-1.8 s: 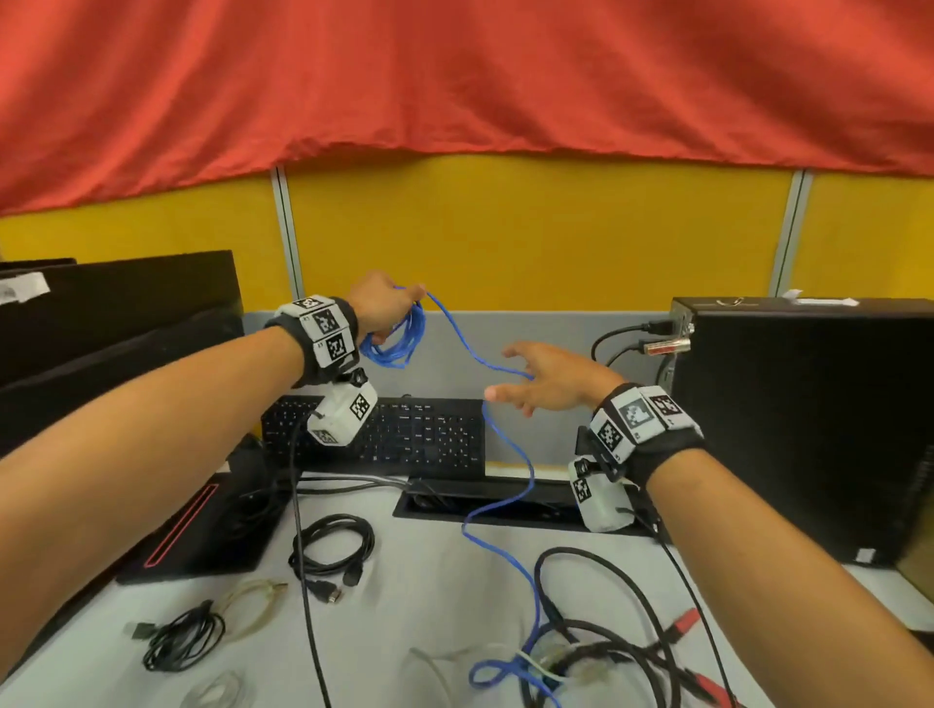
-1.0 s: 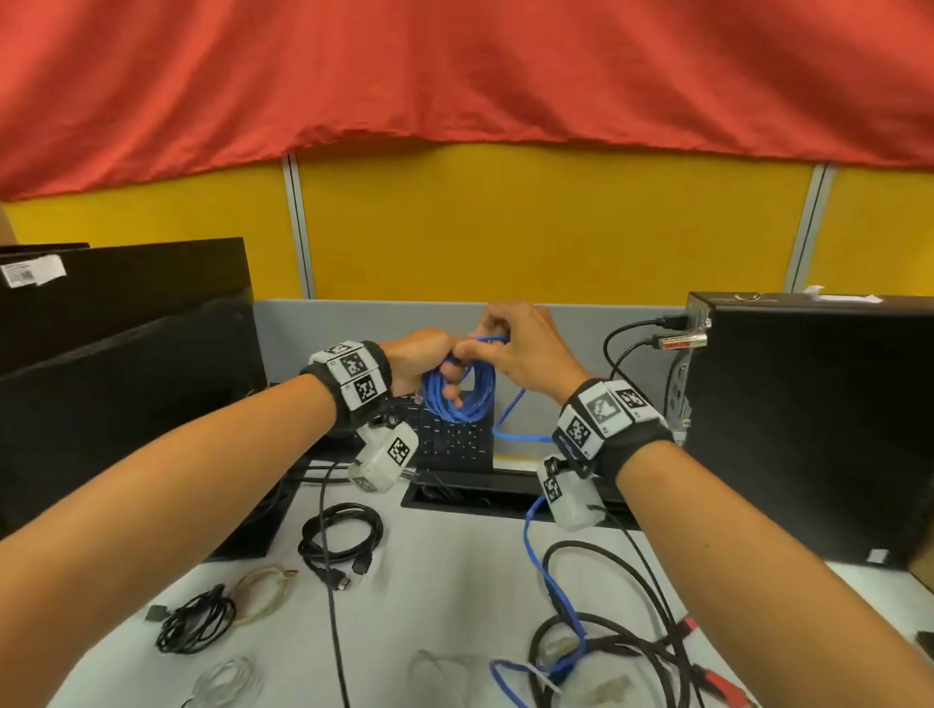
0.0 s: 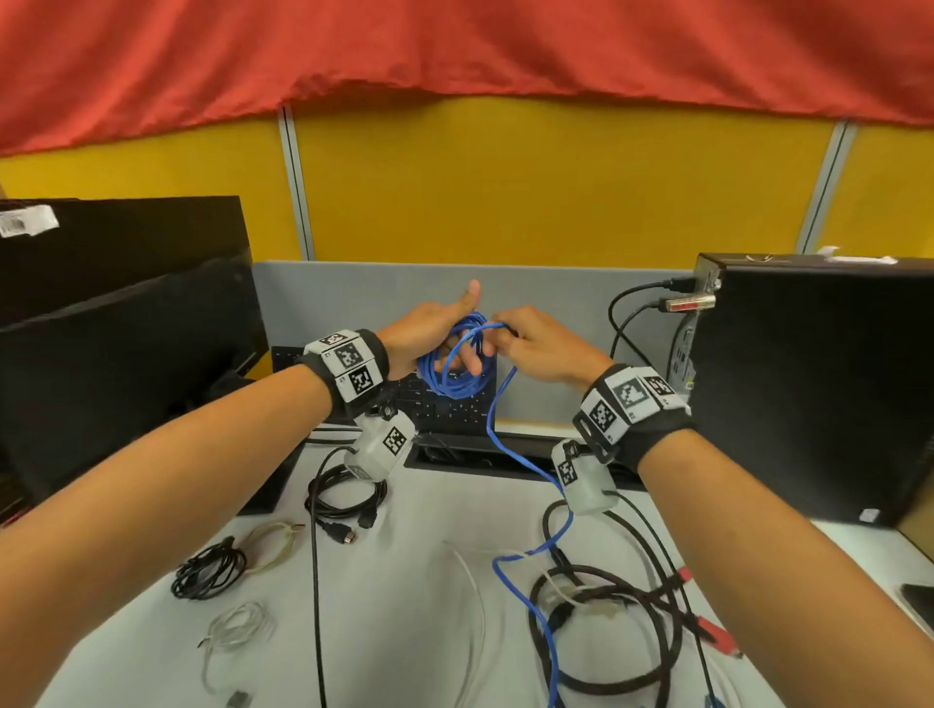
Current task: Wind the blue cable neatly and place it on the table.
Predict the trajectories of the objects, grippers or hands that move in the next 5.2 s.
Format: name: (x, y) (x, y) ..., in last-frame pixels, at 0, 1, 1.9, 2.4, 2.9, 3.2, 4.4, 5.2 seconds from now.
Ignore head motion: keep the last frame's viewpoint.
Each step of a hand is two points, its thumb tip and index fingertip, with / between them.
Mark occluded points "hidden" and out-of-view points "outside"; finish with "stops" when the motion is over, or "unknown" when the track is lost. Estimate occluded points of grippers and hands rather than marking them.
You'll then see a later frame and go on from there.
blue network cable: (460, 368) (368, 313) (466, 285) (454, 331) (451, 338) (416, 327) (377, 313) (405, 377)
long thin white cable: (479, 606) (479, 606) (479, 606) (479, 606) (479, 606) (479, 606) (479, 606) (557, 494)
left hand: (487, 291)/(487, 353) (356, 257)/(347, 283) (458, 224)/(473, 270) (457, 263)/(436, 306) (398, 272)/(380, 306) (426, 288)/(405, 317) (378, 254)/(351, 291) (372, 345)/(383, 366)
right hand: (497, 332)/(492, 357) (539, 363)/(530, 375) (487, 257)/(484, 258) (526, 268)/(533, 278) (500, 404)/(507, 408) (476, 382)/(461, 389) (510, 472)/(499, 446) (511, 392)/(525, 431)

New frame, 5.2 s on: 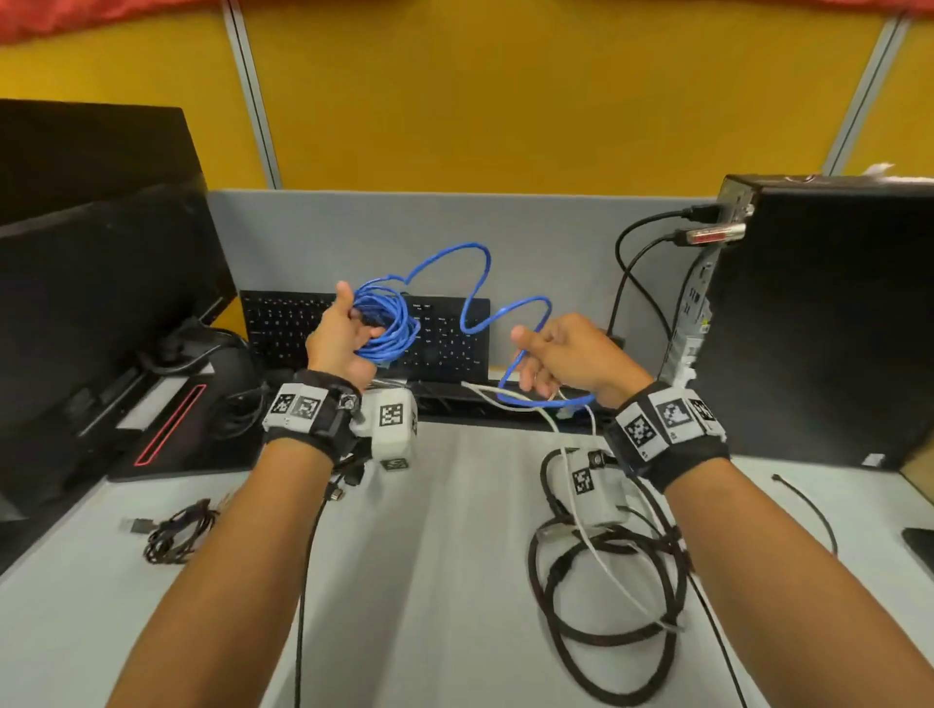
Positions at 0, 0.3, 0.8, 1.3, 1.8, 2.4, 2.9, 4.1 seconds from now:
blue network cable: (388, 323) (391, 327) (362, 309) (367, 307) (354, 264) (348, 159) (337, 219) (308, 98)
long thin white cable: (563, 453) (536, 538) (528, 519) (549, 524) (562, 507) (567, 403) (557, 442) (552, 459)
left hand: (349, 286)/(363, 310) (363, 286)/(370, 307) (337, 252)/(325, 281) (349, 247)/(339, 278) (334, 195)/(314, 229) (347, 91)/(327, 133) (354, 163)/(307, 181) (298, 3)/(274, 50)
right hand: (508, 338)/(524, 380) (506, 442)/(509, 432) (529, 450)/(534, 451) (506, 436)/(493, 443) (505, 466)/(501, 467) (537, 294)/(516, 306) (528, 376)/(534, 399) (504, 453)/(504, 453)

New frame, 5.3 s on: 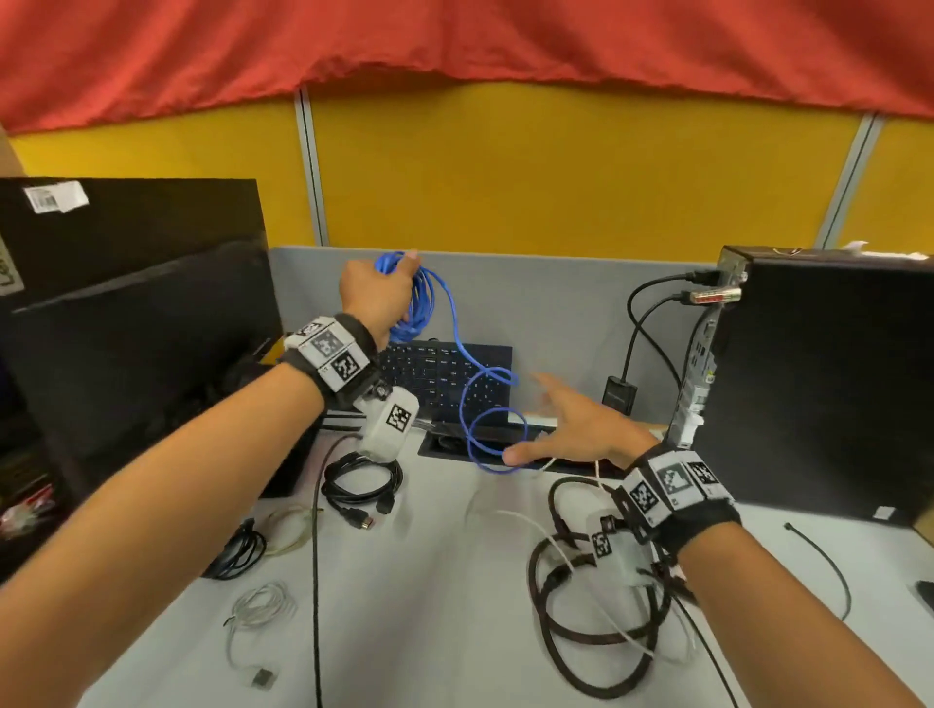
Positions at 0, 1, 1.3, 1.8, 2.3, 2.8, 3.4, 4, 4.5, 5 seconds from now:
blue network cable: (417, 304) (370, 297) (358, 291) (377, 286) (387, 297) (437, 336) (480, 400) (474, 397) (427, 405) (465, 384)
left hand: (413, 252)/(401, 281) (344, 266)/(347, 275) (343, 254)/(338, 266) (363, 254)/(354, 265) (375, 261)/(368, 275) (417, 297)/(421, 316) (475, 361)/(466, 389) (469, 355)/(467, 383) (419, 395)/(425, 389) (463, 368)/(460, 364)
right hand: (504, 454)/(525, 375) (497, 363)/(495, 355) (498, 475)/(493, 476) (523, 487)/(517, 492) (486, 466)/(489, 474) (505, 367)/(507, 374) (495, 337)/(498, 363) (547, 339)/(536, 364) (616, 317)/(595, 333) (470, 398)/(482, 385)

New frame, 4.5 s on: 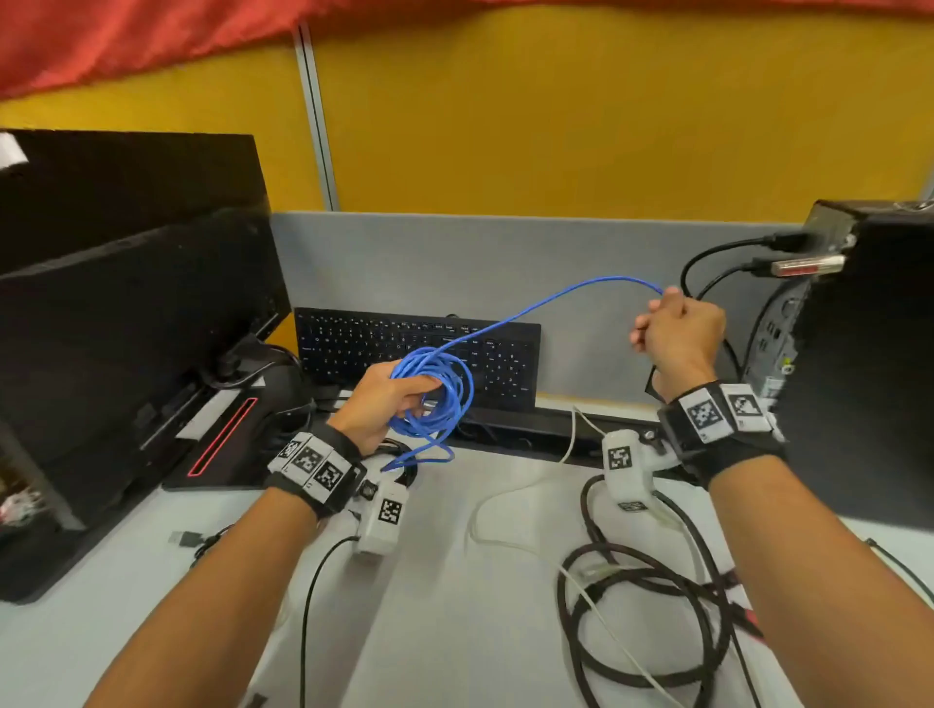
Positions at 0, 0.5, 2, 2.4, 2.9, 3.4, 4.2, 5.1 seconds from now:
blue network cable: (442, 394) (485, 371) (460, 345) (393, 360) (414, 390) (389, 359) (469, 357) (414, 355)
left hand: (433, 382)/(440, 376) (484, 353)/(480, 349) (465, 302)/(454, 319) (404, 321)/(383, 340) (419, 349)/(420, 366) (392, 315)/(382, 336) (479, 309)/(500, 343) (397, 312)/(395, 338)
right hand: (668, 293)/(641, 311) (491, 388)/(506, 373) (590, 221)/(553, 298) (550, 336)/(567, 347) (657, 307)/(643, 292) (570, 374)/(561, 332) (509, 326)/(502, 340) (525, 420)/(527, 428)

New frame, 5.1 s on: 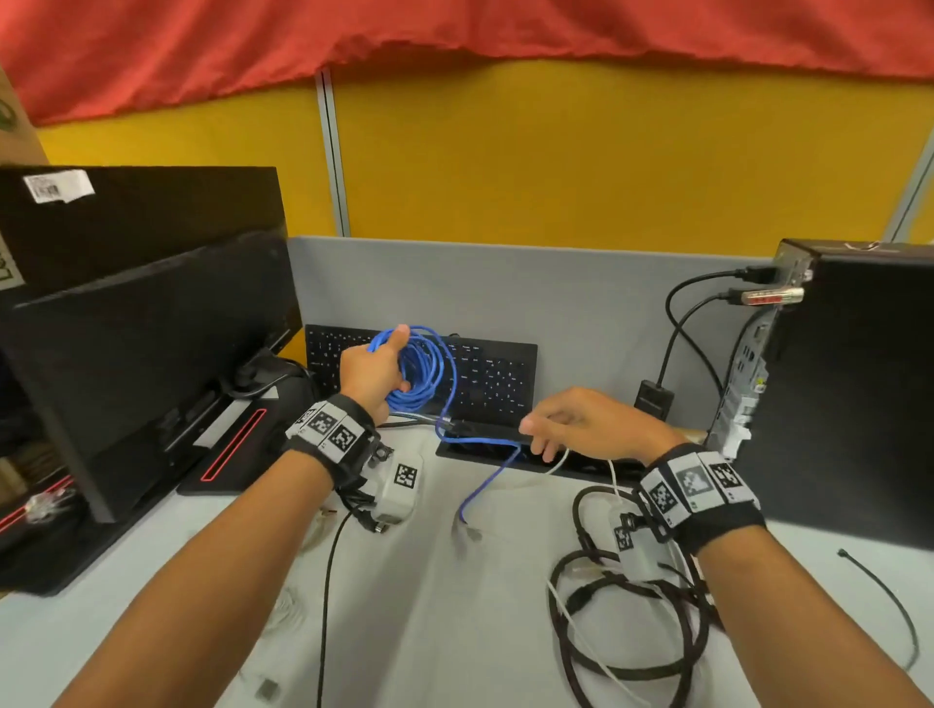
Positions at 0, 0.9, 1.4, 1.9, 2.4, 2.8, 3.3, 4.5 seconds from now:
blue network cable: (420, 369) (438, 376) (501, 387) (473, 365) (523, 387) (564, 418) (542, 395) (379, 360)
left hand: (405, 330)/(403, 353) (420, 340)/(421, 366) (471, 345)/(475, 366) (432, 334)/(439, 353) (492, 339)/(496, 365) (548, 363)/(535, 395) (513, 352)/(515, 384) (329, 354)/(358, 370)
right hand: (521, 431)/(524, 439) (539, 453)/(531, 427) (575, 407)/(560, 454) (594, 404)/(589, 407) (592, 412)/(604, 420) (602, 402)/(607, 408) (552, 408)/(540, 387) (600, 383)/(629, 434)

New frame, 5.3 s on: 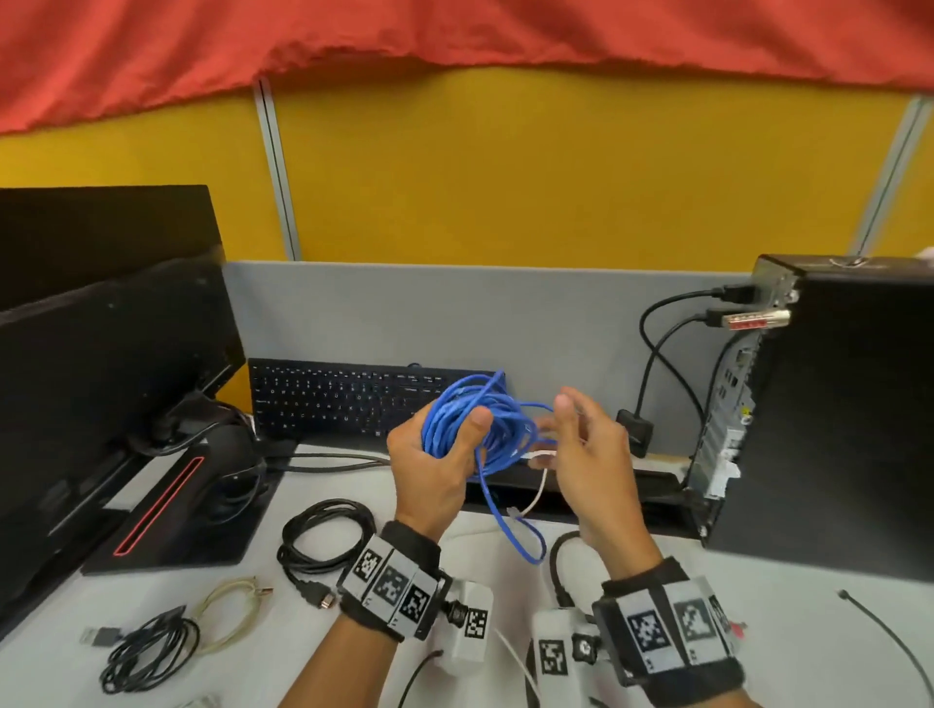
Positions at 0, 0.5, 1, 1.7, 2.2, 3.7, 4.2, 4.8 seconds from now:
blue network cable: (486, 423) (552, 460) (552, 466) (499, 429) (451, 419) (460, 444) (475, 488) (486, 472)
left hand: (482, 409)/(483, 410) (548, 435)/(543, 438) (566, 437)/(553, 438) (495, 399)/(494, 405) (413, 380)/(430, 385) (451, 401)/(450, 435) (495, 450)/(475, 477) (501, 433)/(499, 442)
right hand: (559, 396)/(552, 385) (565, 403)/(536, 450) (565, 409)/(519, 442) (505, 442)/(529, 417) (550, 415)/(544, 433) (570, 417)/(567, 428) (576, 396)/(581, 399) (498, 455)/(479, 414)

